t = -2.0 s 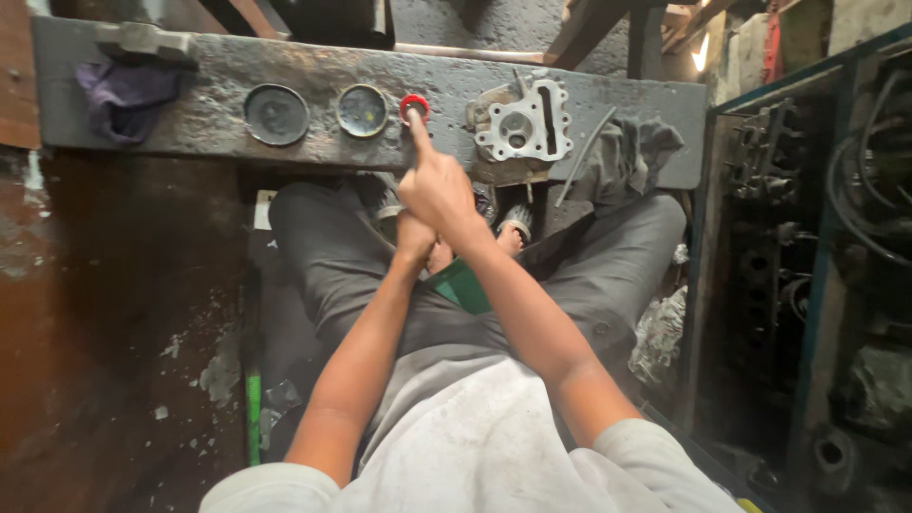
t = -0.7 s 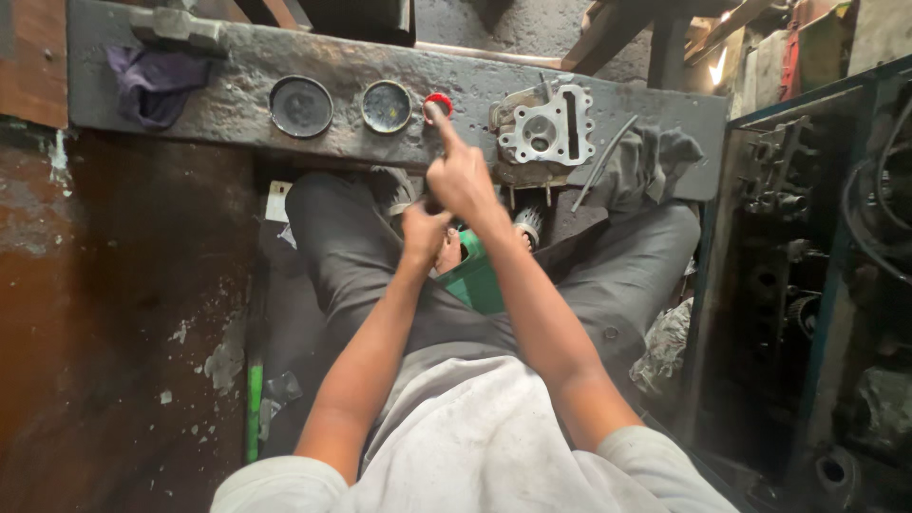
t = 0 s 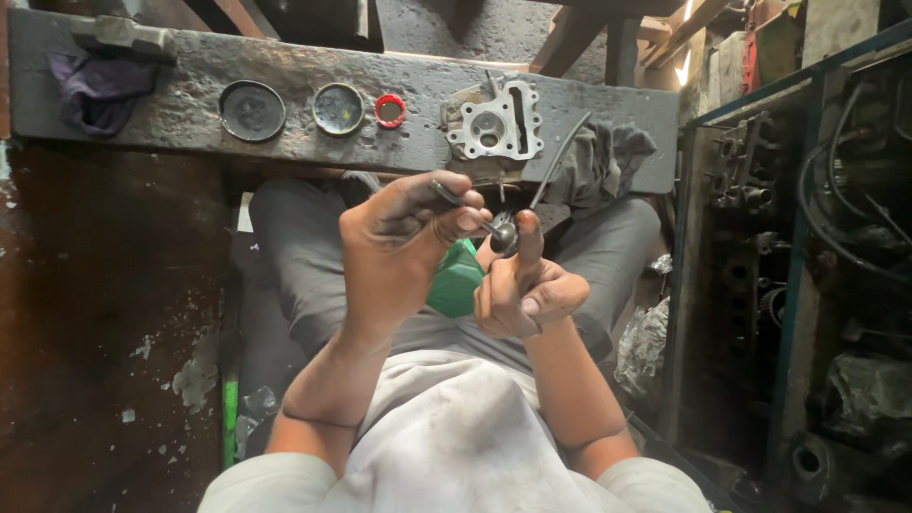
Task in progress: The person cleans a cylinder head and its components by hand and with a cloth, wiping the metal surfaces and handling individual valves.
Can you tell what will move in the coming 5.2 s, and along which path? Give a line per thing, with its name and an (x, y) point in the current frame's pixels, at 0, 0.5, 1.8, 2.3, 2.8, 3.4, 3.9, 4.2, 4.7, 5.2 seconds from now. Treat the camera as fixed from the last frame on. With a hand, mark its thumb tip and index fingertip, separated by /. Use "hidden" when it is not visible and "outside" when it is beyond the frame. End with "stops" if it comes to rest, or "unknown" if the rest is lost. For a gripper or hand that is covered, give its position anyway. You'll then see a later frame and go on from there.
metal engine valve: (492, 229) (502, 234) (504, 216) (514, 220) (518, 216) (530, 228) (571, 161) (556, 148) (522, 153) (507, 157)
left hand: (468, 213)/(461, 181) (479, 218)/(480, 192) (495, 198)/(476, 193) (506, 201)/(486, 200) (510, 208)/(491, 200) (501, 257)/(520, 251) (487, 231)/(483, 228) (475, 225)/(486, 239) (477, 221)/(479, 195) (475, 226)/(476, 196)
right hand: (534, 309)/(524, 211) (549, 308)/(527, 215) (609, 142)/(625, 140) (615, 151)/(630, 156) (623, 164)/(639, 165) (541, 253)/(542, 211) (572, 174)/(605, 158) (556, 154)/(584, 141) (518, 164)/(526, 147) (505, 169)/(509, 150)

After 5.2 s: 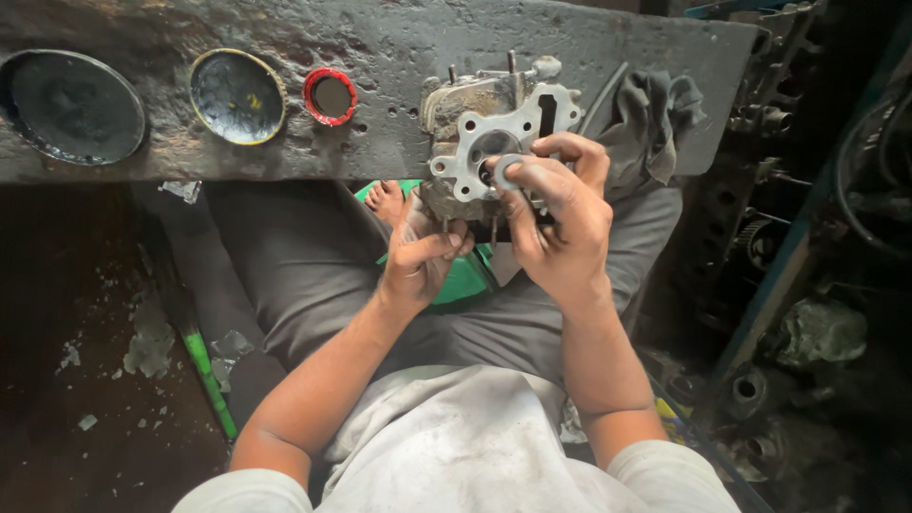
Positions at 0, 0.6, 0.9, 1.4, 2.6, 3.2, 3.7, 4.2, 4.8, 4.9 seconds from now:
metal engine valve: (506, 171) (504, 158) (484, 163) (484, 163) (493, 188) (493, 172) stops
grey cloth rag: (646, 125) (646, 125) (646, 125) (646, 125) (646, 125) (646, 125) (664, 104) (680, 149) (672, 182) (672, 182)
thin grey rubber hose: (597, 105) (597, 105) (597, 105) (597, 105) (597, 105) (597, 105) (597, 105) (597, 105) (530, 154) (480, 198)
left hand: (451, 243)/(451, 187) (443, 237)/(447, 184) (441, 234)/(448, 182) (438, 234)/(444, 185) (447, 251)/(449, 205) (448, 241)/(444, 199) (423, 204)/(433, 192) (462, 225)/(444, 197) (436, 213)/(423, 216) (456, 242)/(449, 235)
right hand: (501, 184)/(510, 166) (499, 208)/(537, 163) (455, 223)/(489, 165) (450, 235)/(482, 174) (477, 251)/(486, 188) (502, 229)/(514, 161) (645, 124)/(676, 98) (633, 164)/(674, 165) (495, 235)/(498, 238) (449, 276)/(453, 264)

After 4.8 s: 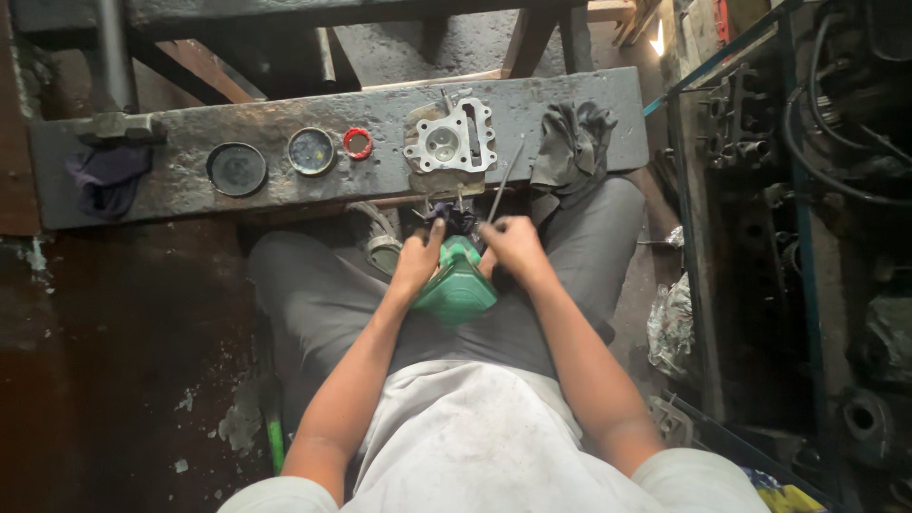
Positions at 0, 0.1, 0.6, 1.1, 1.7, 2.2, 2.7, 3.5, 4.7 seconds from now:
thin grey rubber hose: (504, 182) (479, 223) (433, 235) hidden hidden hidden hidden hidden hidden
left hand: (441, 224)/(437, 238) (456, 237)/(455, 244) (440, 255)/(442, 267) (475, 212)/(447, 152) (468, 221)/(445, 155) (474, 229)/(457, 161) (475, 229)/(457, 162) (475, 228)/(458, 159) (439, 200)/(452, 204)
right hand: (483, 228)/(490, 238) (457, 269)/(463, 267) (433, 221)/(428, 223) (453, 214)/(450, 206) (449, 221)/(448, 191) (464, 210)/(460, 191) (456, 218)/(447, 198) (467, 209)/(456, 194) (465, 219)/(464, 216)

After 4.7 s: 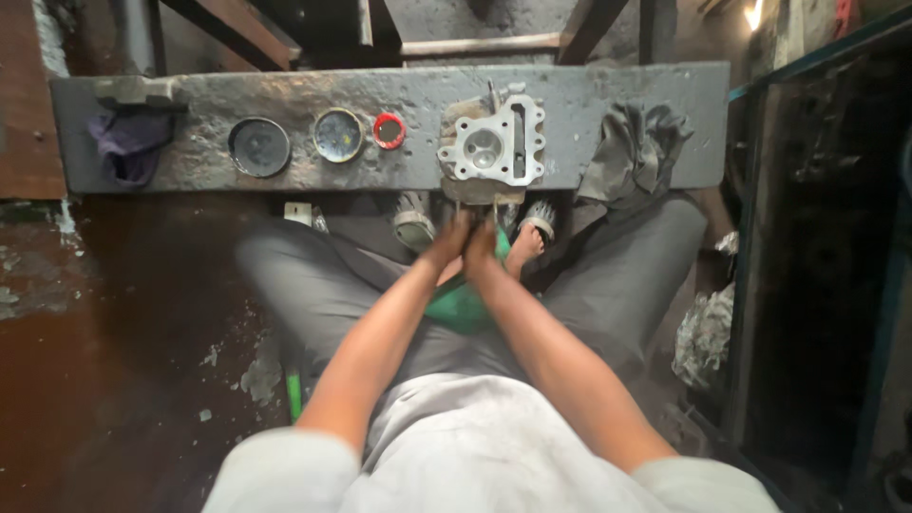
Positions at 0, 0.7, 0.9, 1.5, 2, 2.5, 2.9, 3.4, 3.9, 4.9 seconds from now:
left hand: (477, 200)/(491, 203) (467, 220)/(474, 218) (470, 243)/(457, 235) (480, 209)/(424, 176) (472, 207)/(485, 219) (474, 213)/(487, 212) (475, 226)/(495, 220) (470, 234)/(487, 231) (468, 221)/(488, 220) (462, 211)/(482, 208)
right hand: (503, 217)/(502, 211) (527, 183)/(519, 179) (537, 186)/(526, 180) (541, 200)/(520, 199) unknown

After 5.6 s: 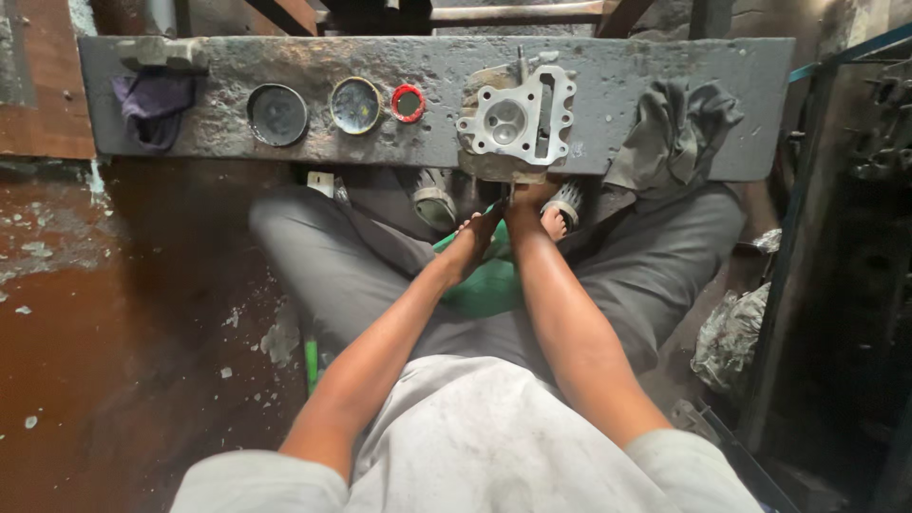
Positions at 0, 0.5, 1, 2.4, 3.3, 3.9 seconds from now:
left hand: (485, 208)/(497, 204) (489, 225)/(505, 213) (498, 243)/(493, 228) (535, 199)/(510, 145) (535, 198)/(502, 134) (533, 209)/(484, 125)

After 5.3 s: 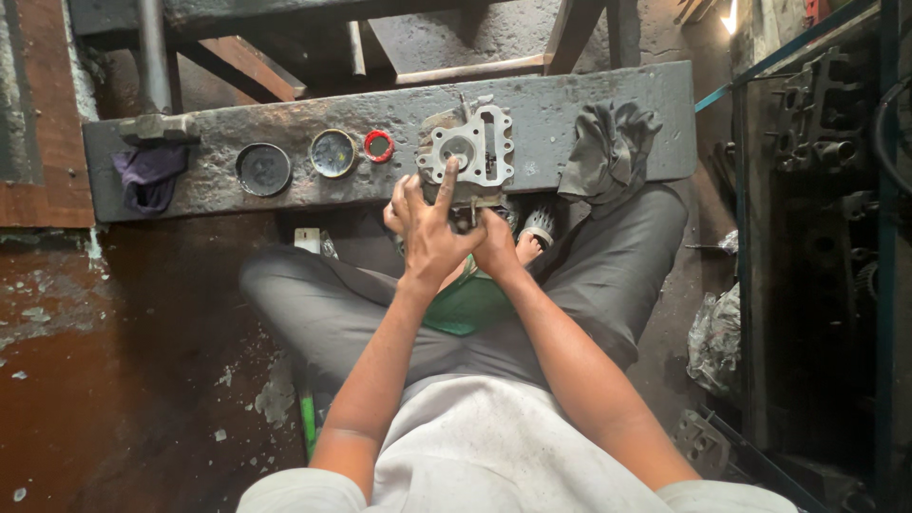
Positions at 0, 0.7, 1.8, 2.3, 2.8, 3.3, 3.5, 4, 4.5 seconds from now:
grey cloth rag: (608, 151) (608, 151) (608, 151) (608, 151) (608, 151) (608, 151) (608, 151) (608, 151) (628, 136)
left hand: (485, 228)/(454, 160) (388, 196)/(368, 146) (395, 195)/(369, 143) (434, 213)/(414, 174) (479, 225)/(454, 179) (487, 224)/(458, 173) (490, 222)/(458, 159) (589, 234)/(559, 172) (608, 155)/(617, 126)
right hand: (469, 226)/(466, 217) (462, 232)/(475, 213) (481, 230)/(478, 221) (481, 229)/(481, 218) (475, 224)/(481, 223) (487, 214)/(476, 227) (472, 228)/(470, 217) (475, 225)/(480, 215) (472, 233)/(480, 219)

